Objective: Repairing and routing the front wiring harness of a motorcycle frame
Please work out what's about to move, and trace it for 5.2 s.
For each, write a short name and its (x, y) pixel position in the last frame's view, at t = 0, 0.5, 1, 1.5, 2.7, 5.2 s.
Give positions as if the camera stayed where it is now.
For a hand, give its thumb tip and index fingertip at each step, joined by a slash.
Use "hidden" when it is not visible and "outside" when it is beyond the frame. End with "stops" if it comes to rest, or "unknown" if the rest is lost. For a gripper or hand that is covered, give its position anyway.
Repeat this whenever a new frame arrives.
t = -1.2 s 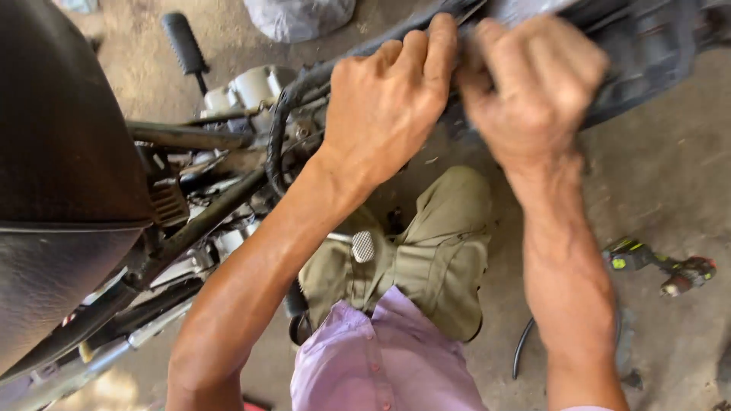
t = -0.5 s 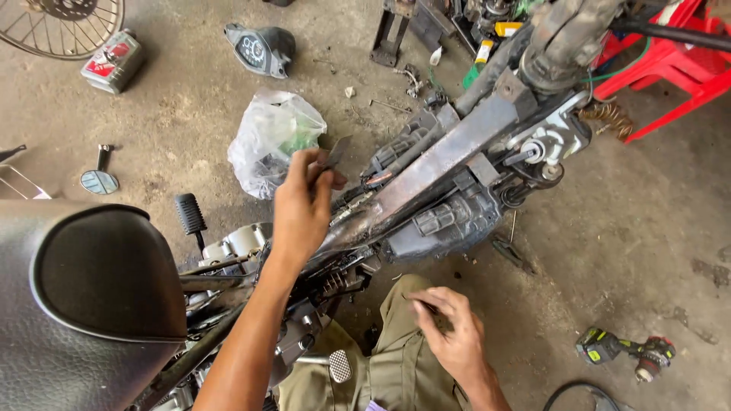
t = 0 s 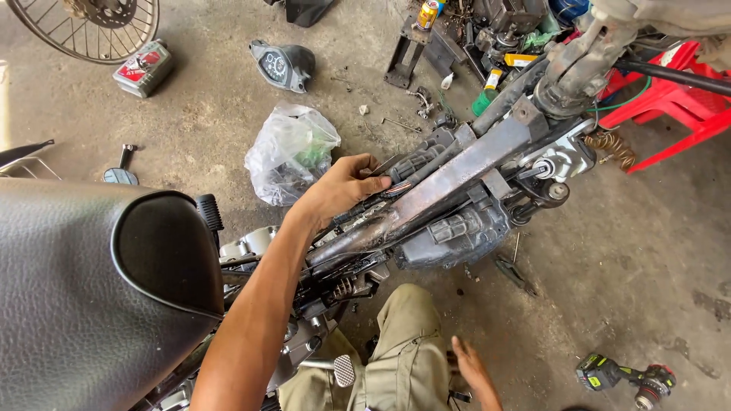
thin metal cutter blade: (385, 166) (371, 151) (356, 137) (327, 161) hidden hidden
black wrapped wiring harness: (356, 205) (362, 195) (360, 183) (353, 198) (360, 181) (319, 216)
left hand: (393, 181)/(374, 183) (378, 173)/(382, 161) (371, 159)/(371, 150) (325, 176)/(331, 167) (354, 181)/(356, 184) unknown
right hand: (454, 335)/(461, 337) (458, 334)/(461, 325) (398, 169)/(394, 136) (385, 176)/(382, 170) (374, 164)/(363, 169) outside

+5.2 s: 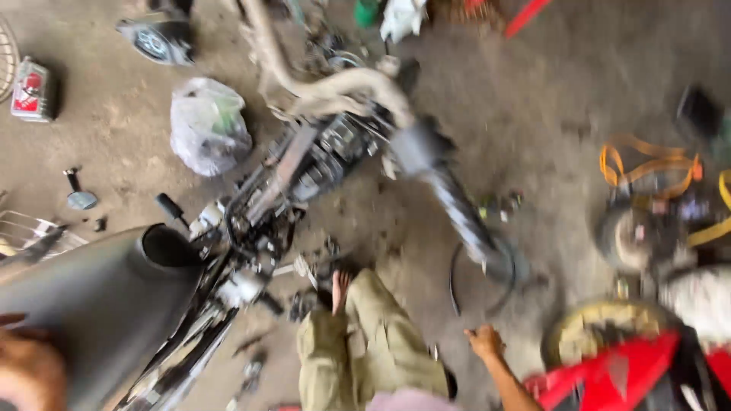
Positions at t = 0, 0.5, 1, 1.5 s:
right hand: (466, 328)/(471, 328) (502, 354)/(499, 356) (542, 237)/(539, 246) outside

